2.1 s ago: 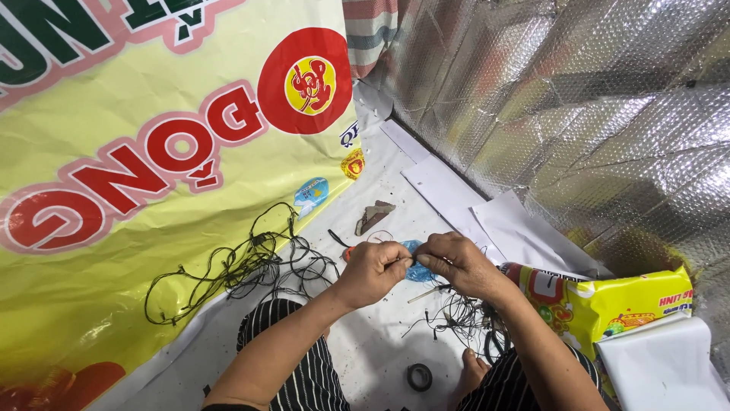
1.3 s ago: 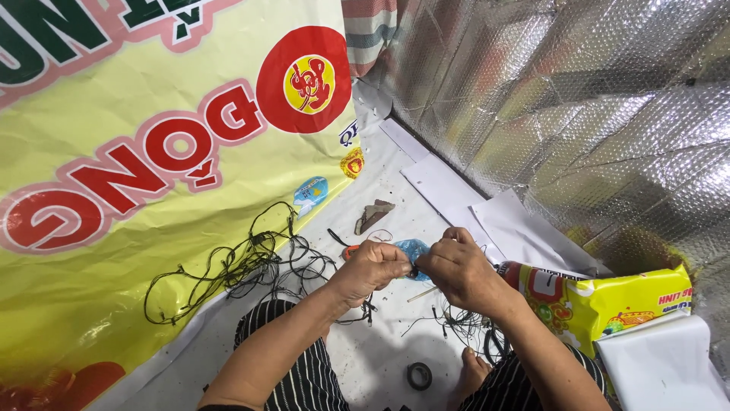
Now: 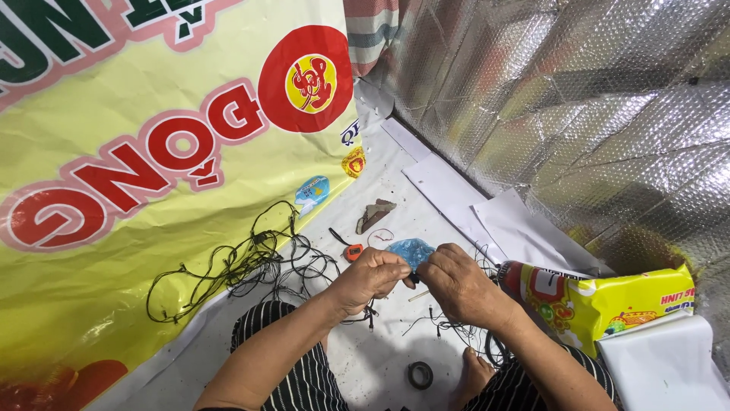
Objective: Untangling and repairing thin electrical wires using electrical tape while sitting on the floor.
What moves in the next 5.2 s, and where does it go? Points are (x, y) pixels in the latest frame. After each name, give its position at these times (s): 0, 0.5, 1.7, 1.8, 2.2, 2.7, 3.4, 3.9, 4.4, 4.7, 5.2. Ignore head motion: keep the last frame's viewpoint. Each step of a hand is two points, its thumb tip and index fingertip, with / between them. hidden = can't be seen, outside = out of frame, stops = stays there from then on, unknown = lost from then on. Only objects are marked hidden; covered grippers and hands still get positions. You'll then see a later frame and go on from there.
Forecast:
thin black string-light wire: (413, 276) (414, 281) (416, 282) (415, 281) (415, 281) (416, 282) (414, 253) (407, 257) (410, 259) (400, 226) (382, 196)
left hand: (405, 269)/(406, 282) (410, 282)/(408, 290) (408, 280)/(410, 290) (408, 278)/(409, 288) (410, 284)/(408, 288) (410, 285)/(413, 290) (402, 251)/(403, 262) (399, 254)/(398, 269) (400, 254)/(400, 265) (383, 220)/(386, 228) (342, 182)/(347, 184)
right hand: (424, 274)/(421, 274) (425, 279)/(422, 286) (422, 285)/(425, 287) (422, 286)/(425, 286) (427, 280)/(424, 283) (420, 285)/(418, 288) (435, 251)/(415, 251) (410, 266)/(407, 263) (414, 259)/(415, 262) (439, 214)/(416, 215) (419, 270)/(412, 257)

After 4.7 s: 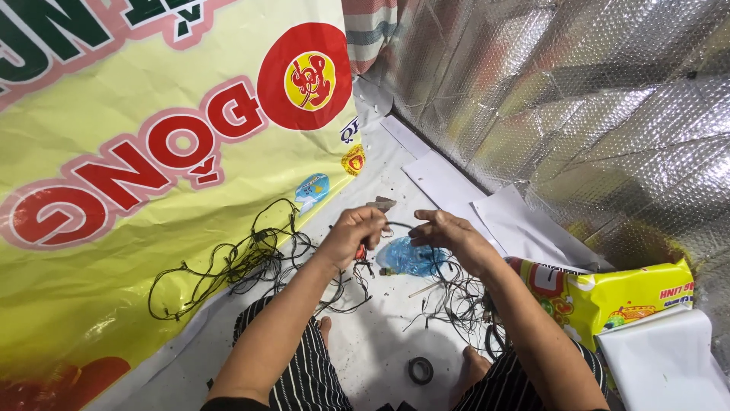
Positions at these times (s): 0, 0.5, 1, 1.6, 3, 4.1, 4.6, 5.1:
thin black string-light wire: (399, 224) (381, 194) (394, 218) (405, 227) (393, 217) (397, 229) (411, 239) (406, 235)
left hand: (382, 219)/(385, 227) (340, 181)/(346, 183) (337, 194)/(334, 204) (398, 232)/(400, 236) (351, 199)/(356, 209) (370, 225)/(373, 236) (404, 241)/(409, 248) (398, 239)/(404, 244)
right hand: (437, 212)/(415, 213) (418, 268)/(411, 256) (461, 218)/(453, 225) (414, 233)/(411, 237) (437, 223)/(434, 221) (425, 233)/(421, 240) (418, 239)/(421, 250) (413, 242)/(407, 230)

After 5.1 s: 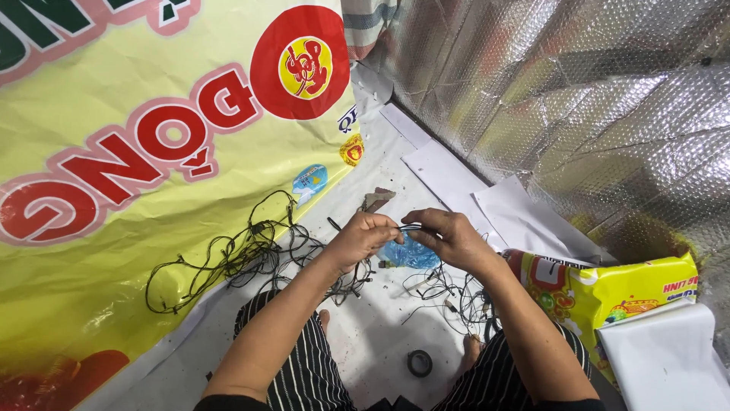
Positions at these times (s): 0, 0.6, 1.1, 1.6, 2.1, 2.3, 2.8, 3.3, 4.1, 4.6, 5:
thin black string-light wire: (405, 227) (408, 224) (417, 193) (400, 182) (409, 186) (407, 196) (395, 198) (394, 194) (405, 201) (407, 218) (413, 214)
roll of black electrical tape: (419, 363) (419, 363) (419, 363) (419, 363) (419, 363) (419, 363) (419, 363) (407, 348) (413, 241) (415, 246) (408, 246)
left hand: (397, 232)/(403, 237) (405, 223)/(408, 231) (396, 193)/(401, 201) (357, 168)/(361, 181) (364, 180)/(365, 185) (369, 188)/(372, 190) (364, 194)/(369, 195) (374, 198)/(377, 198) (388, 199)/(394, 189) (410, 240)/(412, 220) (417, 248)/(418, 222)
right hand: (412, 234)/(405, 223) (414, 226)/(411, 223) (455, 188)/(441, 169) (444, 217)/(444, 223) (461, 202)/(460, 211) (452, 220)/(453, 219) (425, 331)/(423, 331) (423, 364)/(402, 350) (408, 270)/(428, 212) (405, 275)/(425, 229) (398, 280)/(418, 239)

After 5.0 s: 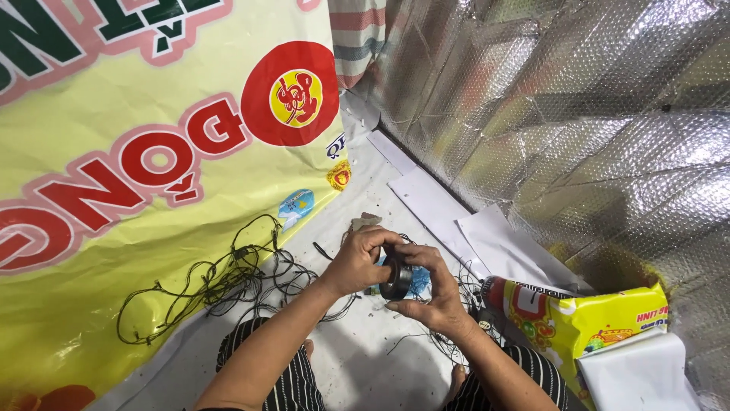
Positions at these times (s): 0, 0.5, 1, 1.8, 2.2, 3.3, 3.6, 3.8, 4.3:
thin black string-light wire: (399, 237) (401, 247) (410, 262) (415, 267) (426, 270) (422, 263) (415, 261) stops
roll of black electrical tape: (395, 273) (394, 268) (396, 281) (397, 283) (400, 290) (410, 274) (400, 268) (400, 265) (402, 257)
left hand: (403, 272)/(404, 246) (398, 261)/(405, 251) (396, 272)/(409, 260) (403, 277)/(409, 274) (412, 290)/(407, 292) (407, 267)/(405, 252) (411, 273)/(408, 274) (412, 268)/(408, 275) (409, 267)/(402, 263)
right hand: (384, 304)/(405, 263) (403, 292)/(409, 260) (415, 278)/(408, 266) (422, 273)/(423, 286) (434, 266)/(436, 281) (426, 266)/(430, 270) (421, 265)/(422, 267) (421, 265)/(421, 270) (422, 262)/(421, 260)

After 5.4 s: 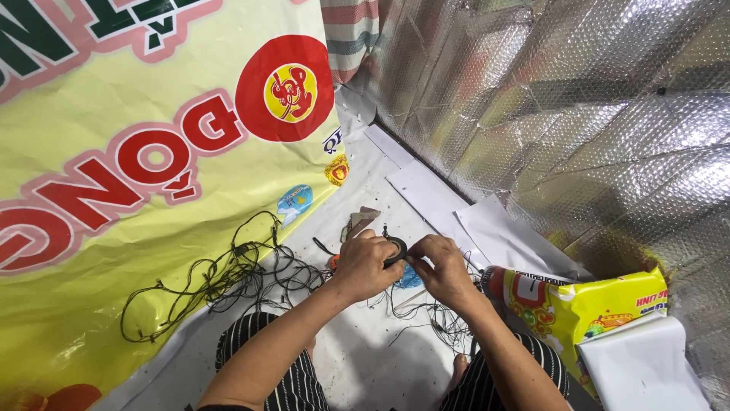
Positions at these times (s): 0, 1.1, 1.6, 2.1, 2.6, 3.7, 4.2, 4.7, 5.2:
thin black string-light wire: (408, 256) (412, 247) (425, 250) (432, 246) (439, 241) (410, 221) (407, 217) (411, 226) (425, 224)
roll of black electrical tape: (391, 251) (396, 244) (409, 242) (416, 242) (424, 236) (413, 362) (406, 376) stops
left hand: (403, 261)/(392, 263) (409, 253)/(399, 251) (422, 253)/(412, 252) (425, 254)/(416, 248) (437, 245)/(426, 245) (386, 222)/(399, 197) (386, 217)/(393, 186) (397, 226)/(409, 199) (419, 222)/(419, 231)
right hand: (407, 259)/(410, 256) (416, 245)/(414, 248) (433, 248)/(427, 253) (437, 254)/(434, 253) (443, 243)/(445, 238) (419, 350)/(405, 328) (405, 269)/(410, 235) (421, 235)/(424, 199) (436, 225)/(445, 177)

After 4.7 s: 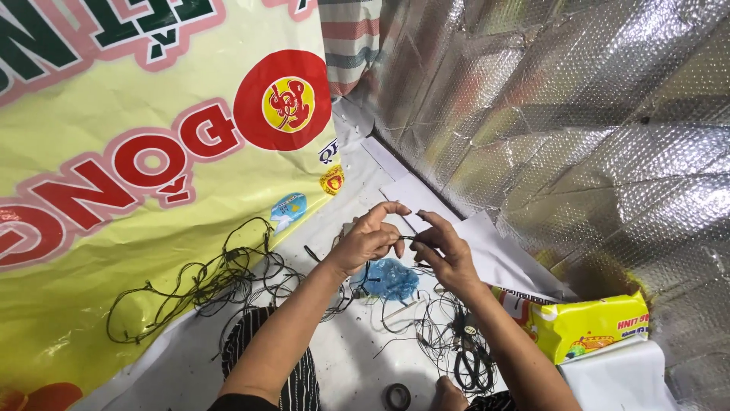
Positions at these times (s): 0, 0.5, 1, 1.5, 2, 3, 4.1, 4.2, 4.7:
thin black string-light wire: (407, 237) (421, 236) (411, 220) (406, 225) (407, 224) (413, 247) stops
left hand: (394, 237)/(406, 210) (415, 234)/(415, 243) (398, 223)/(404, 230) (399, 229)/(406, 233) (409, 233)/(410, 237) (412, 254)/(406, 265) (412, 253)/(406, 245) (411, 251)/(411, 239) (412, 250)/(417, 253)
right hand: (417, 246)/(421, 211) (432, 237)/(443, 191) (437, 244)/(418, 212) (423, 249)/(404, 221) (423, 251)/(405, 222) (421, 256)/(421, 222) (431, 248)/(419, 242) stops

